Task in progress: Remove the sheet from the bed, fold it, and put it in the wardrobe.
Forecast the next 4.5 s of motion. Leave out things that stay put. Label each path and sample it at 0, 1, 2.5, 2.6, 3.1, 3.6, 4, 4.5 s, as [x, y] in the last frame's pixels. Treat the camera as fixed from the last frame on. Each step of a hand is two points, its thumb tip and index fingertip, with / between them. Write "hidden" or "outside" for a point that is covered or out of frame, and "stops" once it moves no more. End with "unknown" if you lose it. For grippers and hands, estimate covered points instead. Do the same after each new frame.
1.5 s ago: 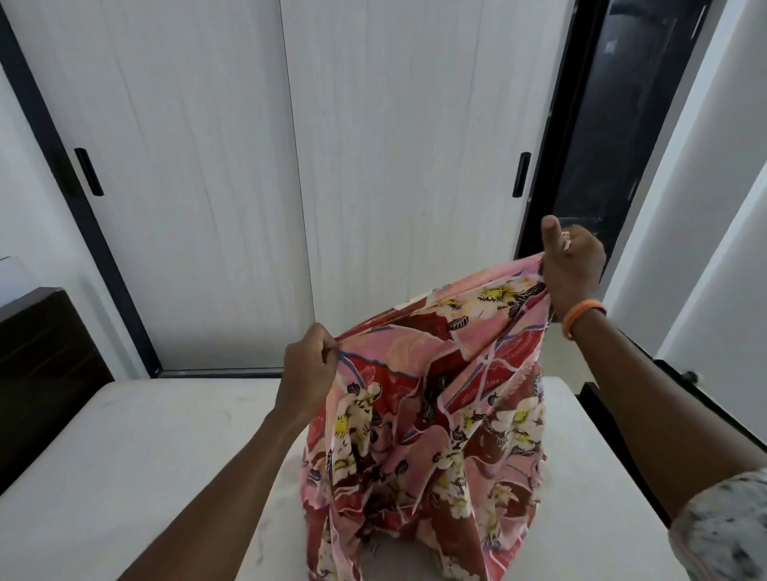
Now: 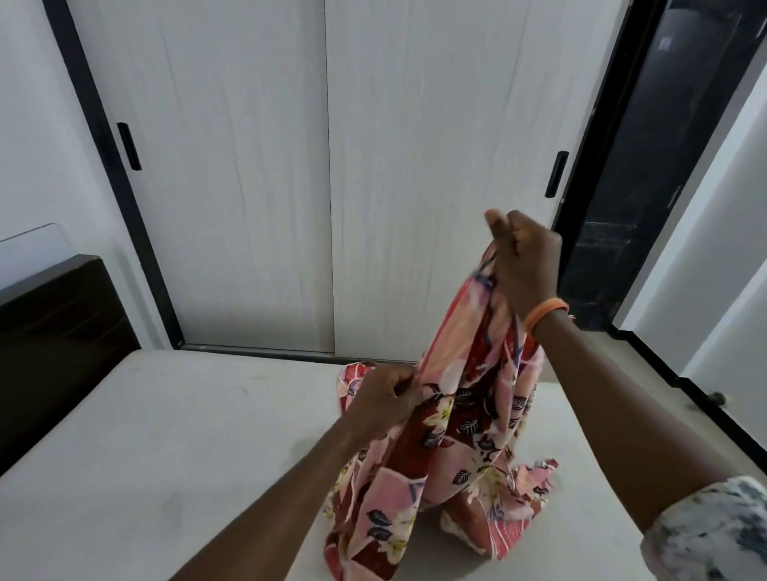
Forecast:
pink and red floral bedsheet: [446, 431] [421, 425] [439, 437] [444, 430] [444, 424] [443, 433] [428, 438] [425, 470]
left hand: [430, 396]/[425, 403] [426, 302]/[433, 305] [397, 367]/[401, 351] [400, 390]/[400, 375] [379, 400]/[376, 400] [363, 406]/[374, 402] [345, 366]/[344, 356] [380, 461]/[387, 464]
right hand: [494, 208]/[517, 247] [454, 260]/[447, 266] [442, 299]/[448, 298] [445, 283]/[452, 287] [482, 262]/[485, 270] [481, 275]/[477, 283] [458, 296]/[482, 304] [472, 397]/[459, 434]

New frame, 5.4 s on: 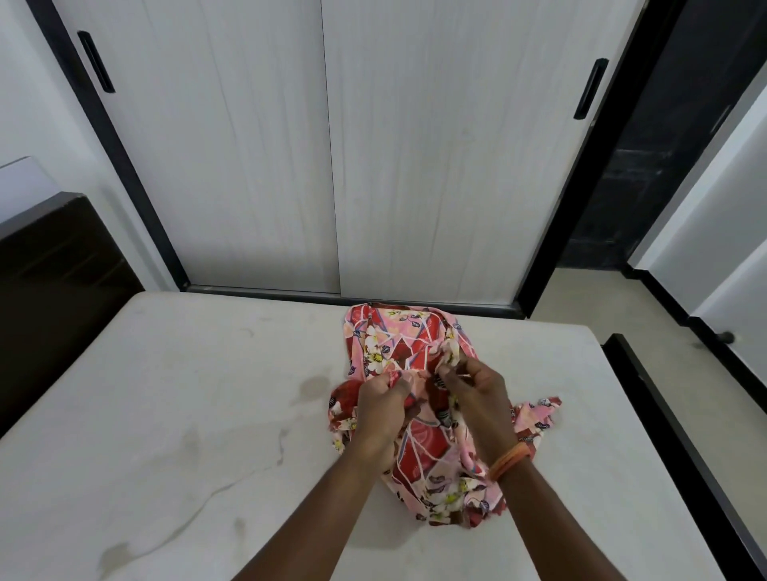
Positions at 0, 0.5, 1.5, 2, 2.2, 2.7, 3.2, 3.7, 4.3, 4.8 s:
pink and red floral bedsheet: [425, 419] [429, 417] [414, 422] [434, 433] [438, 435] [472, 430] [463, 423] [432, 409] [423, 384] [415, 372]
left hand: [407, 373]/[416, 376] [427, 373]/[444, 387] [412, 366]/[430, 375] [388, 342]/[443, 384] [416, 357]/[439, 364] [522, 381]/[508, 354] [490, 331]/[502, 331] [389, 306]/[407, 310] [310, 255]/[335, 249] [277, 237]/[289, 223]
right hand: [452, 363]/[447, 369] [440, 371]/[435, 363] [417, 409]/[417, 397] [430, 407]/[427, 392] [484, 361]/[467, 371] [562, 330]/[551, 347] [497, 312]/[485, 331] [445, 389]/[435, 389] [442, 330]/[456, 309] [515, 364]/[527, 370]

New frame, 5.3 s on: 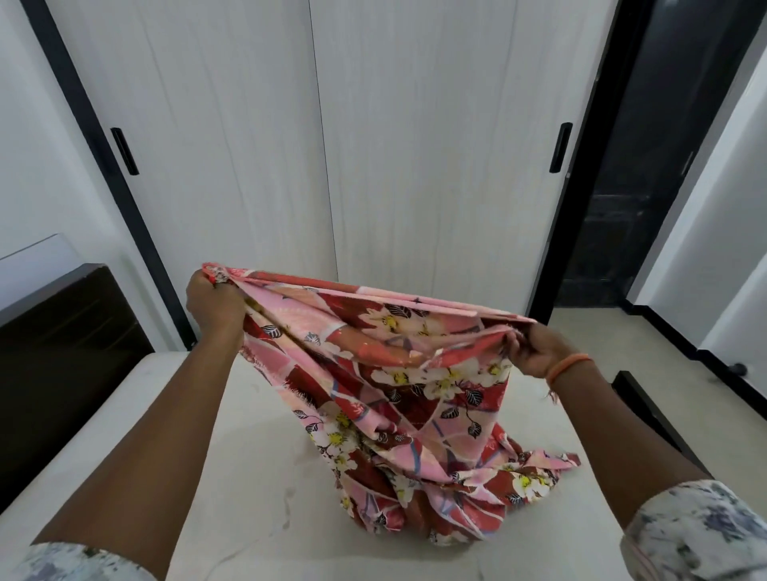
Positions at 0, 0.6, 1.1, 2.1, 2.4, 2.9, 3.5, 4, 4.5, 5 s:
pink and red floral bedsheet: [401, 401] [323, 362] [252, 320] hidden hidden hidden hidden hidden hidden hidden
left hand: [215, 295]/[228, 282] [65, 224]/[78, 212] outside unknown
right hand: [507, 325]/[497, 325] [489, 218]/[489, 200] [488, 46]/[483, 76] unknown

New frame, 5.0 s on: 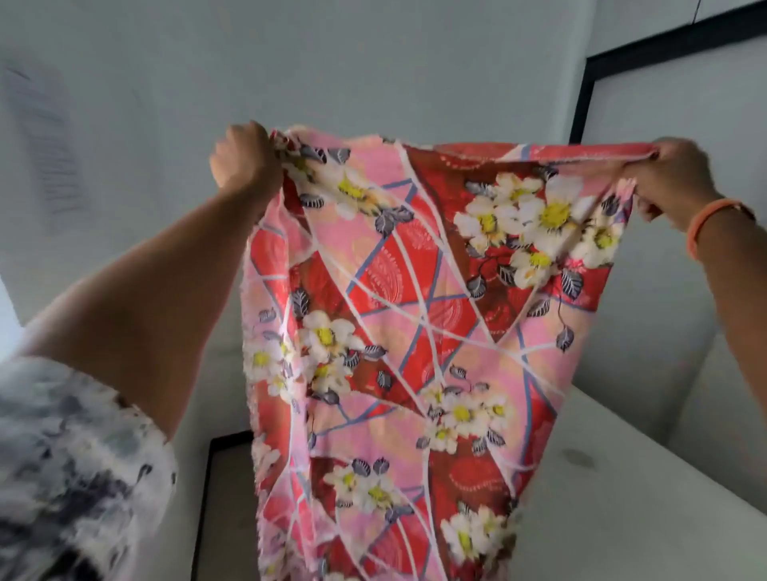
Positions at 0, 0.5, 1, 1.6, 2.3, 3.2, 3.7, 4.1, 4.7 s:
pink and red floral bedsheet: [413, 359] [446, 373] [472, 328] [547, 251] [532, 304] [530, 424] [524, 446] [522, 451] [522, 456]
left hand: [247, 148]/[251, 147] [308, 173]/[303, 168] [350, 145]/[348, 133] [493, 138]/[487, 123] [495, 237]/[497, 234] [455, 421]/[463, 423] [451, 464]/[451, 464] [487, 461]/[451, 458] [476, 470]/[447, 463]
right hand: [620, 169]/[622, 170] [651, 188]/[618, 194] [649, 135]/[634, 137] [661, 134]/[674, 93] [613, 246]/[611, 242] [628, 491]/[628, 487] [619, 541]/[620, 543] [578, 499]/[608, 521] [585, 508]/[588, 517]

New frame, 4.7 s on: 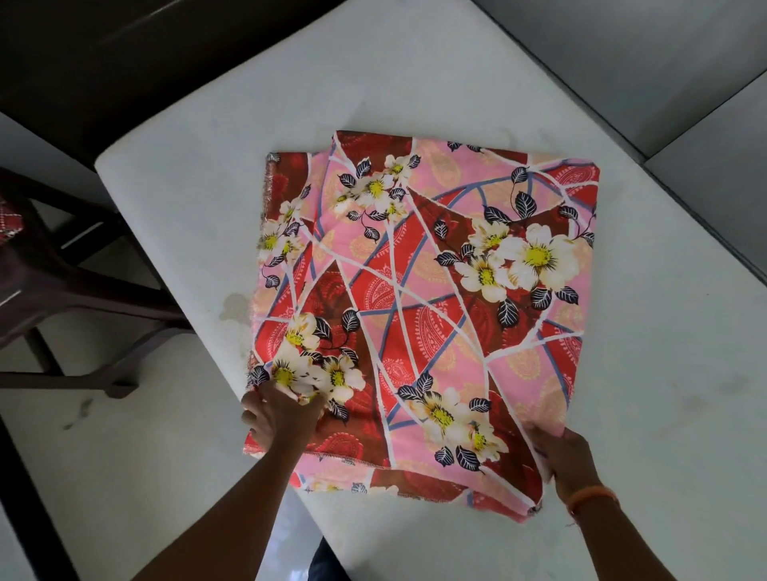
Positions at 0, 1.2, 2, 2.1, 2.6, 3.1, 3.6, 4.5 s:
pink and red floral bedsheet: [422, 326] [429, 320] [430, 323] [435, 325] [426, 323] [492, 409] [498, 509] [409, 332]
left hand: [328, 398]/[269, 393] [285, 403]/[249, 402] [307, 409]/[267, 399] [305, 405]/[285, 402] [294, 397]/[296, 393] [185, 328]/[192, 315] outside [299, 328]/[299, 315]

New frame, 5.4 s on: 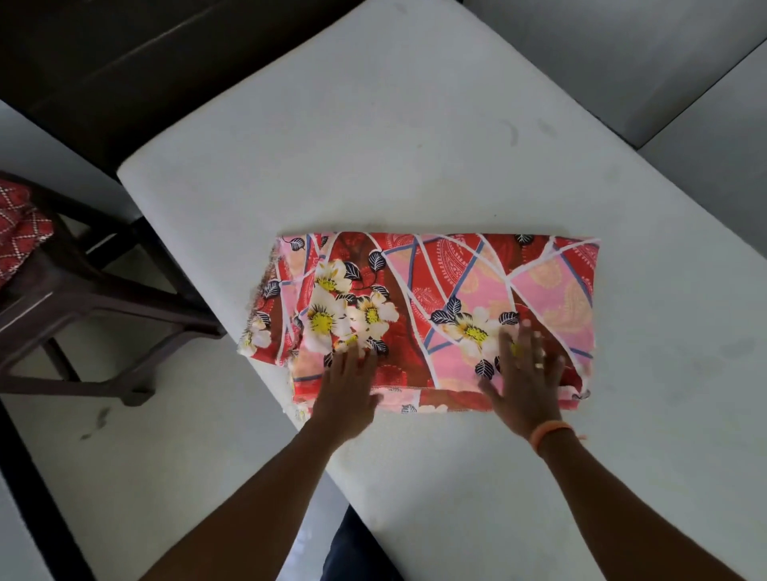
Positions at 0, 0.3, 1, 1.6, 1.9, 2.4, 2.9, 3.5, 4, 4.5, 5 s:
pink and red floral bedsheet: [431, 321] [431, 321] [430, 326] [418, 309] [443, 313] [446, 310] [449, 313] [503, 312] [540, 324] [542, 334] [539, 324]
left hand: [378, 398]/[373, 352] [379, 427]/[380, 392] [274, 348]/[247, 336] [298, 284]/[297, 284] [371, 341]/[384, 305] [346, 338]/[327, 339] [350, 340]/[328, 336] [476, 292]/[471, 252] [543, 276]/[516, 231] [543, 243]/[532, 234] [523, 300]/[482, 273]
right hand: [482, 384]/[505, 338] [586, 405]/[583, 375] [348, 355]/[355, 326] [306, 275]/[315, 279] [357, 273]/[366, 282] [347, 265]/[365, 232] [307, 297]/[356, 276] [519, 283]/[512, 270] [643, 312]/[636, 313] [600, 269]/[607, 289] [531, 331]/[575, 322]

